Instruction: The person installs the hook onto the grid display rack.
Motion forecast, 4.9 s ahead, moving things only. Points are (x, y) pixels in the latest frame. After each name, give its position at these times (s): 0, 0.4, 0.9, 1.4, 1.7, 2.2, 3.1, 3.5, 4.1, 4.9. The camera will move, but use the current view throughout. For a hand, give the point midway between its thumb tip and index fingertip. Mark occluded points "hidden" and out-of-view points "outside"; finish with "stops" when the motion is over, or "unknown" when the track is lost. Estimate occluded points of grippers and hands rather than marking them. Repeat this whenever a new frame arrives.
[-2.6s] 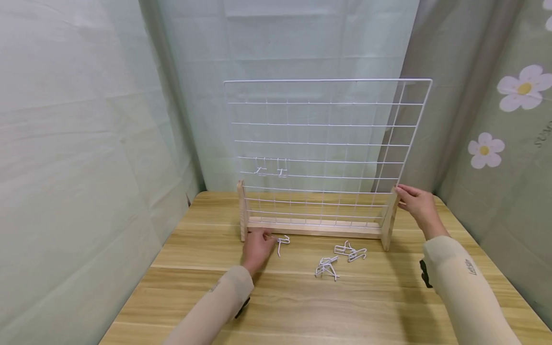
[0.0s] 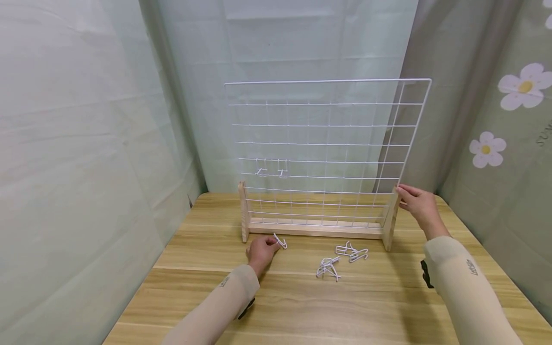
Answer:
white metal hook: (279, 241) (279, 242) (279, 239) (278, 231) (275, 227) (270, 221) (264, 207) (264, 199) stops
left hand: (270, 246) (270, 245) (269, 242) (268, 234) (267, 229) (262, 221) (256, 208) (255, 201) (255, 197) (258, 201)

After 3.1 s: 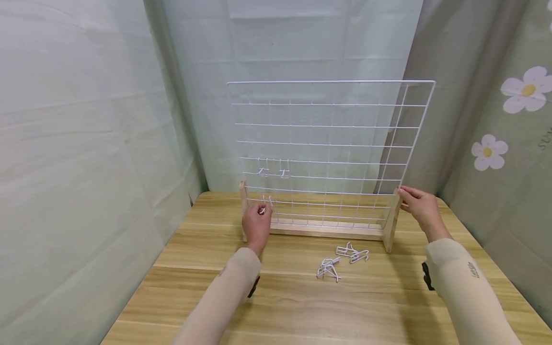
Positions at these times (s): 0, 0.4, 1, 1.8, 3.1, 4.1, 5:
white metal hook: (266, 206) (265, 198) (265, 195) (267, 197) stops
left hand: (258, 207) (257, 200) (256, 196) (259, 200) (270, 214) (307, 244) (312, 262)

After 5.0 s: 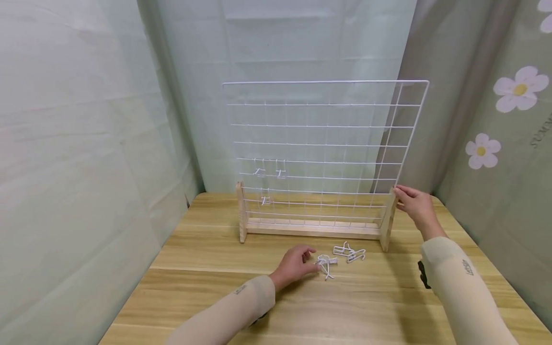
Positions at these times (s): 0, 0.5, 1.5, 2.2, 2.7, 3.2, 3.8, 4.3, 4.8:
white metal hook: (323, 264) (314, 257) (300, 246) stops
left hand: (309, 262) (299, 253) (285, 243) (288, 247) stops

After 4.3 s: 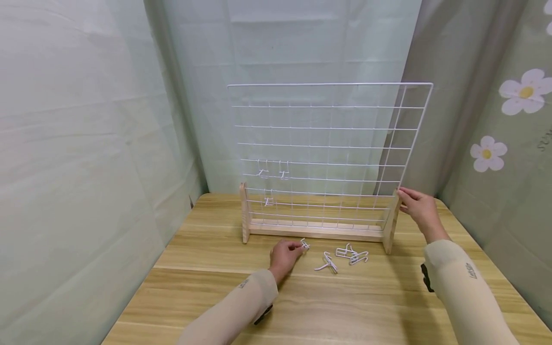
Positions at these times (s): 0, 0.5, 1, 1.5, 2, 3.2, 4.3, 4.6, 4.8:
white metal hook: (304, 245) (302, 244) (299, 240) (294, 234) (289, 227) (284, 207) (284, 198) stops
left hand: (295, 250) (292, 248) (289, 244) (285, 238) (281, 230) (274, 210) (275, 202) stops

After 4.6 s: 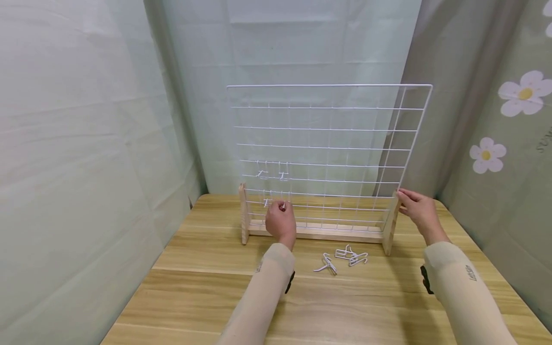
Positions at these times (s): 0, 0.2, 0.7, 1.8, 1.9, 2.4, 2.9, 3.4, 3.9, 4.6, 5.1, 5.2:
left hand: (276, 204) (275, 205) (277, 207) (266, 227) (264, 228) (254, 229) (237, 216) (228, 192) (231, 182) stops

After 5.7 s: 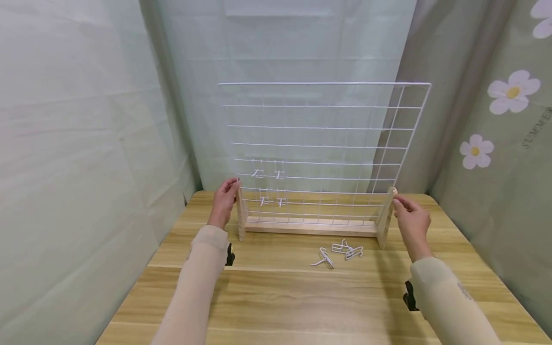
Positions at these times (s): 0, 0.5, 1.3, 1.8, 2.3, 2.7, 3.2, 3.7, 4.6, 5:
right hand: (388, 198) (372, 207) (356, 224) (334, 231) (323, 238) (317, 242) (310, 240) (317, 244) (320, 252) (319, 249)

